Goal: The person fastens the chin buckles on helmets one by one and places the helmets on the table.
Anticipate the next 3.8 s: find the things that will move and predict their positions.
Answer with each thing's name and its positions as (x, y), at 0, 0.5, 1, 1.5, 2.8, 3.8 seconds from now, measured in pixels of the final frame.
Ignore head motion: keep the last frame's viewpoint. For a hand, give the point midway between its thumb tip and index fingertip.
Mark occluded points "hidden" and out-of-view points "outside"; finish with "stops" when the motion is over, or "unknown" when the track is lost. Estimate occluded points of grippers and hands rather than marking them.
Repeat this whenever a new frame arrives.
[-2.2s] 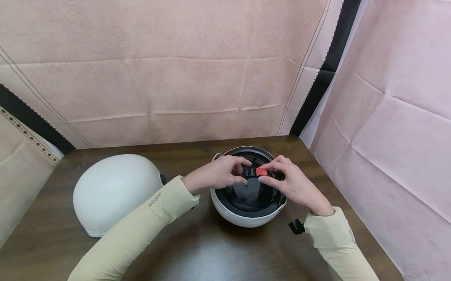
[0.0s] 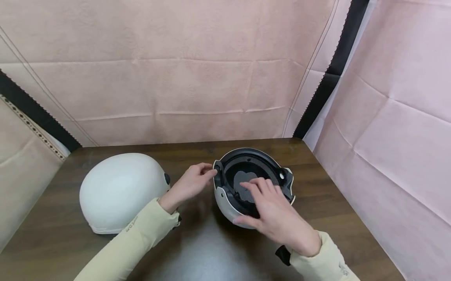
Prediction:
white helmet: (252, 187) (253, 187) (254, 187) (253, 187) (243, 177) (232, 170)
right hand: (237, 201) (231, 207) (220, 212) (222, 211) (230, 195) (245, 183)

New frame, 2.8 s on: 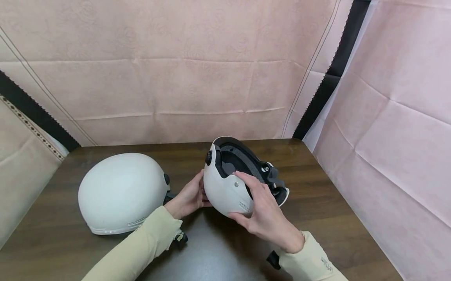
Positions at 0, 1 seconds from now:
white helmet: (243, 178) (233, 171)
left hand: (210, 175) (208, 165)
right hand: (230, 196) (246, 183)

